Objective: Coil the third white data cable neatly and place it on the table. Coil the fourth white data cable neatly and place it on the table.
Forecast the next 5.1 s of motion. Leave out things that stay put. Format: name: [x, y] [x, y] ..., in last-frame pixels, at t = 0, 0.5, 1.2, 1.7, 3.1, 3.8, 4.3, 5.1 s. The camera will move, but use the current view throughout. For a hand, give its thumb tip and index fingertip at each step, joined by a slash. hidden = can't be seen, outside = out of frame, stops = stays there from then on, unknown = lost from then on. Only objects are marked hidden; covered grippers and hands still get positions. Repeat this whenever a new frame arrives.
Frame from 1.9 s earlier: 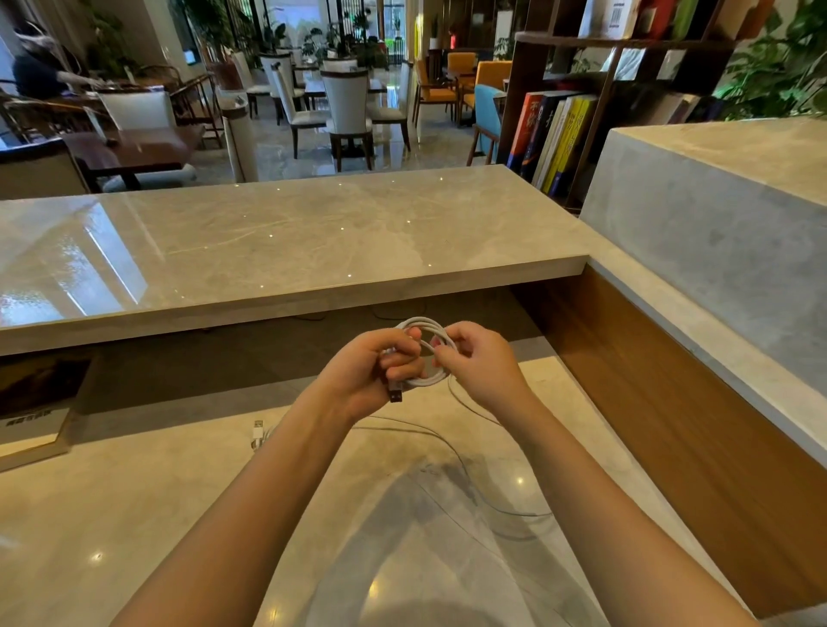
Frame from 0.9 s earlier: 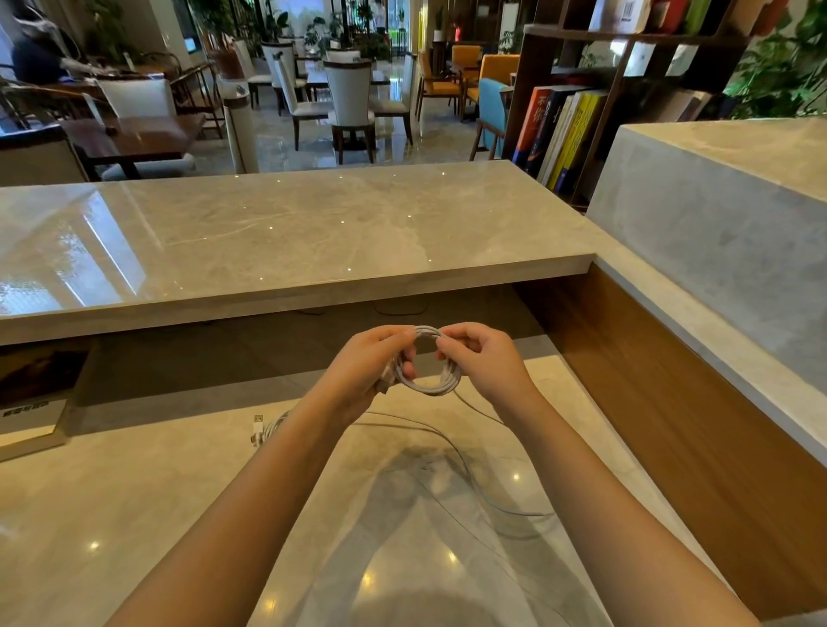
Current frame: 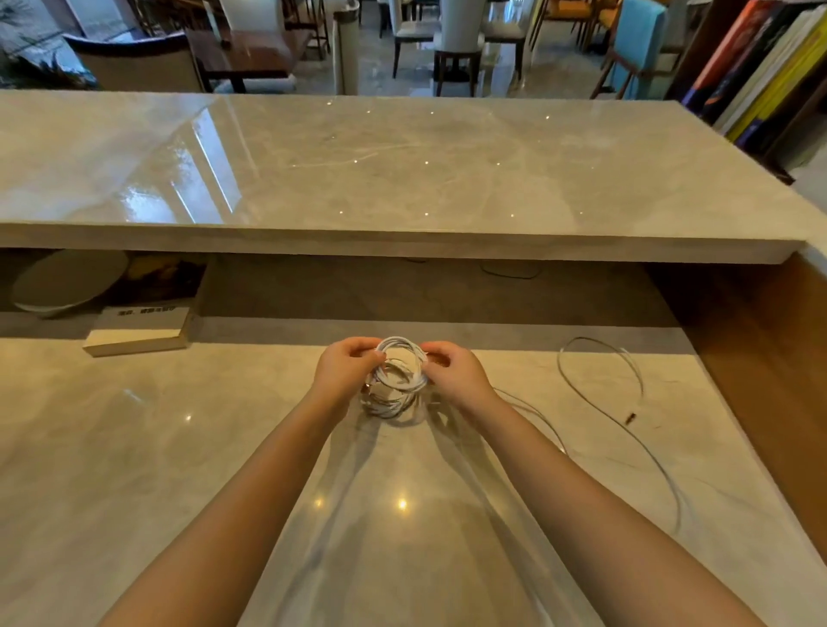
white data cable: [399, 365] [386, 385] stops
white data cable: [620, 424] [620, 424] [645, 439] [619, 470] [688, 578] [520, 429] [669, 409] [590, 417]
left hand: [377, 354]/[385, 344] [361, 364]/[362, 348] [488, 390]/[495, 382] [515, 406]/[522, 403] [790, 492]/[815, 580] [622, 316]/[660, 321] [789, 482]/outside [643, 449]/[662, 509]
right hand: [424, 361]/[419, 348] [427, 365]/[424, 349] [513, 400]/[510, 400] [653, 434]/[666, 445] [739, 409]/[645, 395] [536, 492]/[538, 493] outside/[806, 436] [720, 419]/[684, 388]

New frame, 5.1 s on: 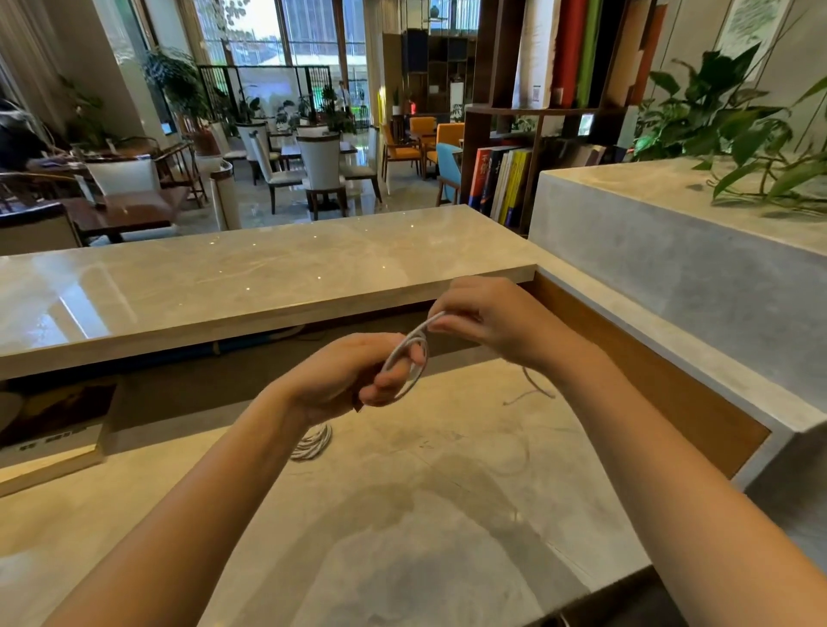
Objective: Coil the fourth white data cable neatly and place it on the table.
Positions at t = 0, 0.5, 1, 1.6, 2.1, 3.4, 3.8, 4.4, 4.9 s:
white data cable: [411, 359] [420, 357] [423, 359] [419, 367] [409, 380] [407, 368] [422, 383] [430, 392] [425, 401]
left hand: [405, 338]/[421, 362] [398, 326]/[405, 343] [394, 339]/[419, 347] [391, 350]/[407, 358] [377, 348]/[393, 343] [378, 357]/[392, 340] [393, 376]/[395, 357] [415, 373]/[421, 372] [413, 356]/[423, 373]
right hand: [432, 319]/[425, 316] [434, 323]/[415, 347] [439, 351]/[425, 356] [421, 377]/[422, 379] [452, 376]/[443, 391] [421, 402]/[411, 392] [439, 370]/[423, 377] [442, 382]/[438, 380] [420, 361]/[419, 355]

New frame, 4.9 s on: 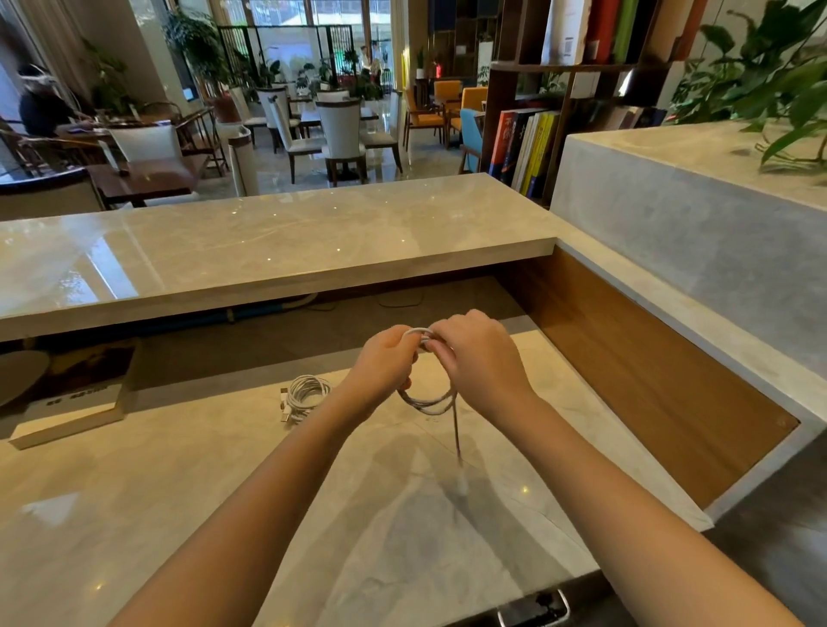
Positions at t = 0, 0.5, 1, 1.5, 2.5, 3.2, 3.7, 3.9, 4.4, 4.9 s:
white data cable: [428, 375] [417, 375] [427, 356] [419, 349] [413, 328] [430, 359] [445, 323] [436, 332] [412, 353] [406, 350]
left hand: [417, 329]/[427, 346] [425, 336]/[426, 342] [414, 324]/[427, 301] [407, 317]/[415, 291] [383, 312]/[401, 296] [406, 341]/[418, 334] [375, 328]/[397, 327] [410, 336]/[400, 327] [367, 343]/[364, 344] [358, 332]/[339, 319]
right hand: [424, 334]/[423, 328] [449, 309]/[445, 311] [443, 318]/[425, 335] [423, 337]/[420, 345] [431, 351]/[417, 349] [450, 357]/[442, 364] [449, 342]/[442, 340] [436, 351]/[439, 350] [427, 350]/[417, 361] [413, 362]/[407, 366]

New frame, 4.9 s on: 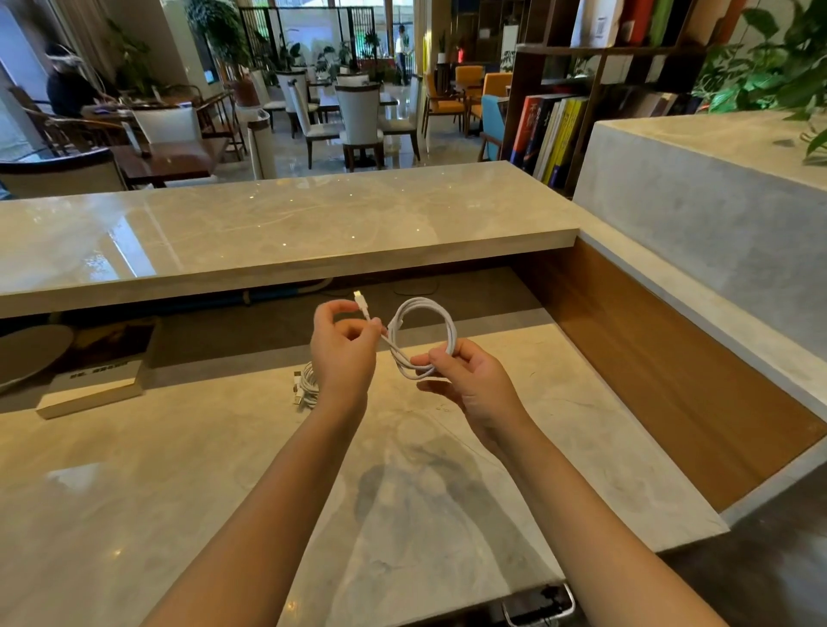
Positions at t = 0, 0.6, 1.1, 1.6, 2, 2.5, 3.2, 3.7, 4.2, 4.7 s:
white data cable: [421, 337] [422, 346] [425, 355] [424, 374] [414, 382] [411, 407] [411, 419] [416, 418] [404, 419] [328, 388]
left hand: [374, 317]/[355, 304] [388, 338]/[406, 332] [399, 329]/[416, 342] [400, 333]/[418, 324] [398, 339]/[424, 351] [423, 361]/[432, 372] [407, 367]/[417, 404] [403, 368]/[416, 388] [372, 371]/[391, 375] [307, 373]/[312, 371]
right hand: [428, 350]/[422, 353] [442, 348]/[434, 339] [441, 328]/[433, 326] [434, 336]/[434, 337] [430, 348]/[430, 349] [426, 361]/[418, 366] [425, 375]/[415, 381] [422, 388]/[411, 372] [411, 390]/[398, 377] [344, 373]/[337, 367]

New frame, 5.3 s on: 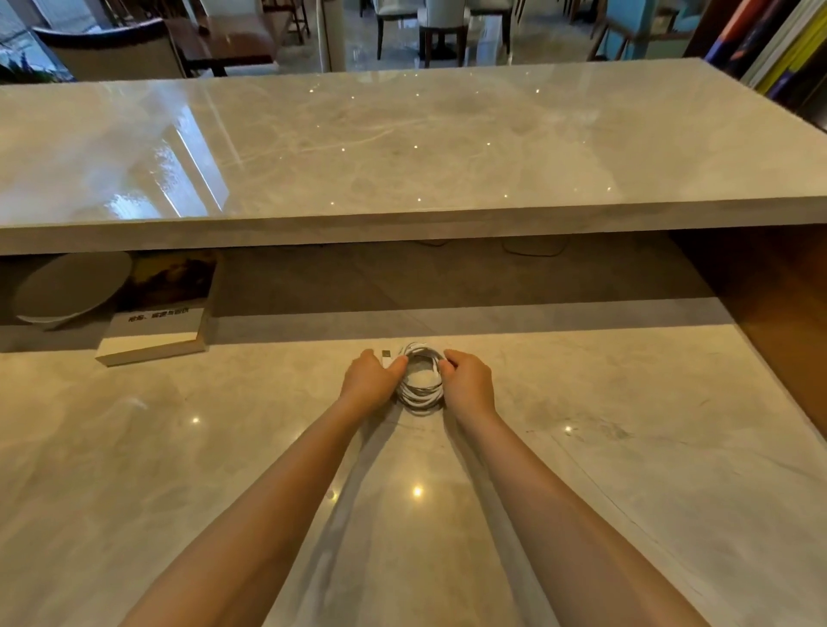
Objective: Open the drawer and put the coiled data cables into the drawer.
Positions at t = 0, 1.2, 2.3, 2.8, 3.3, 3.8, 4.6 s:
white data cable: [420, 380] outside outside outside outside outside hidden
white data cable: [420, 375] [701, 617] outside outside outside outside hidden
bunch of coiled white cables: [419, 388] outside outside outside outside outside hidden
left hand: [401, 357]/[375, 361] [669, 555]/[689, 607] outside outside outside outside outside
right hand: [445, 360]/[444, 356] [747, 624]/[726, 581] outside outside outside outside outside

